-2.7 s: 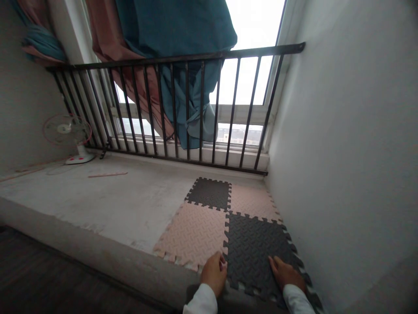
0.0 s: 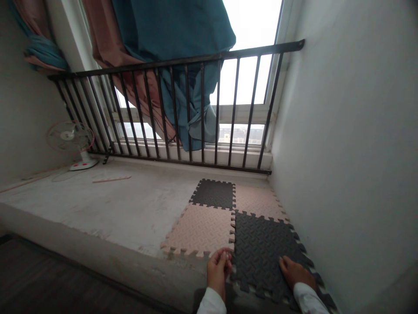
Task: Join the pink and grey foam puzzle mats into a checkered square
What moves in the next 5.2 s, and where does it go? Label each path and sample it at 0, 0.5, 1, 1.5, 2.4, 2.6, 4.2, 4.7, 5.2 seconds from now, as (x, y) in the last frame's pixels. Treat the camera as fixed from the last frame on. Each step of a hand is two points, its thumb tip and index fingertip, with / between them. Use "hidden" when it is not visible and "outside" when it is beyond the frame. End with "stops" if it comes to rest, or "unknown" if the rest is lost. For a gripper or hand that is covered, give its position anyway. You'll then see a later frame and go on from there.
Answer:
pink foam puzzle mat: (202, 230) (198, 227) (192, 212) (115, 215) (209, 198) (208, 197) (212, 192) (211, 192) (211, 183)
dark grey foam puzzle mat: (214, 194) (214, 194) (214, 194) (214, 194) (214, 194) (214, 194) (212, 195) (212, 194) (212, 185)
left hand: (229, 251)/(227, 249) (209, 238)/(209, 232) (177, 219)/(178, 212) (105, 223)/(99, 215) (224, 210)/(225, 212) (222, 205)/(224, 208) (217, 199)/(219, 201) (219, 202)/(219, 204) (214, 186)/(213, 187)

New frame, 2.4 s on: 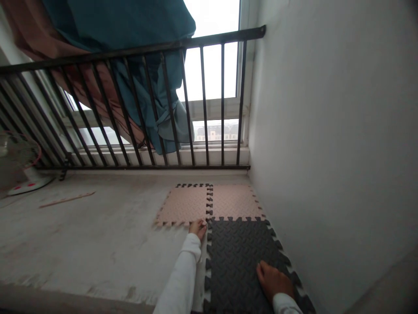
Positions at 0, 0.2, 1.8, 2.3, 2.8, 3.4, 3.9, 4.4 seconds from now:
pink foam puzzle mat: (184, 205) (183, 204) (189, 197) (188, 198) (185, 188) (130, 200) (122, 235) (122, 235)
dark grey foam puzzle mat: (189, 201) (189, 201) (188, 200) (187, 201) (185, 191) (130, 203) (123, 238) (123, 238)
left hand: (201, 217)/(202, 220) (198, 212)/(201, 215) (194, 205)/(197, 206) (197, 208)/(197, 211) (189, 191)/(187, 192) (117, 222)/(118, 221) (197, 217)/(195, 216) (219, 205)/(216, 202)

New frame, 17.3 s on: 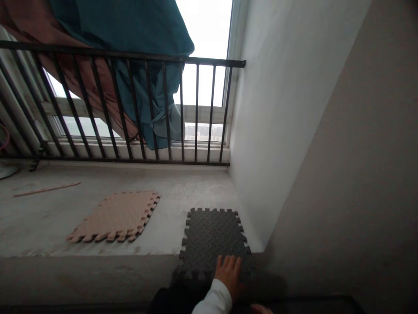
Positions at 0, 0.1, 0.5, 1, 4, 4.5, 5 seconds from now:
pink foam puzzle mat: (119, 214) (119, 214) (119, 214) (119, 214) (175, 218) (170, 216) (170, 218)
dark grey foam puzzle mat: (214, 241) (214, 241) (214, 238) (220, 223) (227, 219) stops
left hand: (245, 288)/(240, 259) (222, 283)/(217, 248) (188, 261)/(188, 253) (200, 250)/(198, 237) (204, 233)/(206, 230) (195, 233)/(199, 228) (194, 235)/(198, 233)

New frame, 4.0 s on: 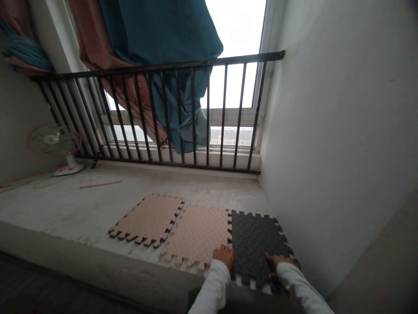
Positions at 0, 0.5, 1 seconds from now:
left hand: (232, 258)/(234, 253) (221, 254)/(225, 249) (219, 257)/(224, 254)

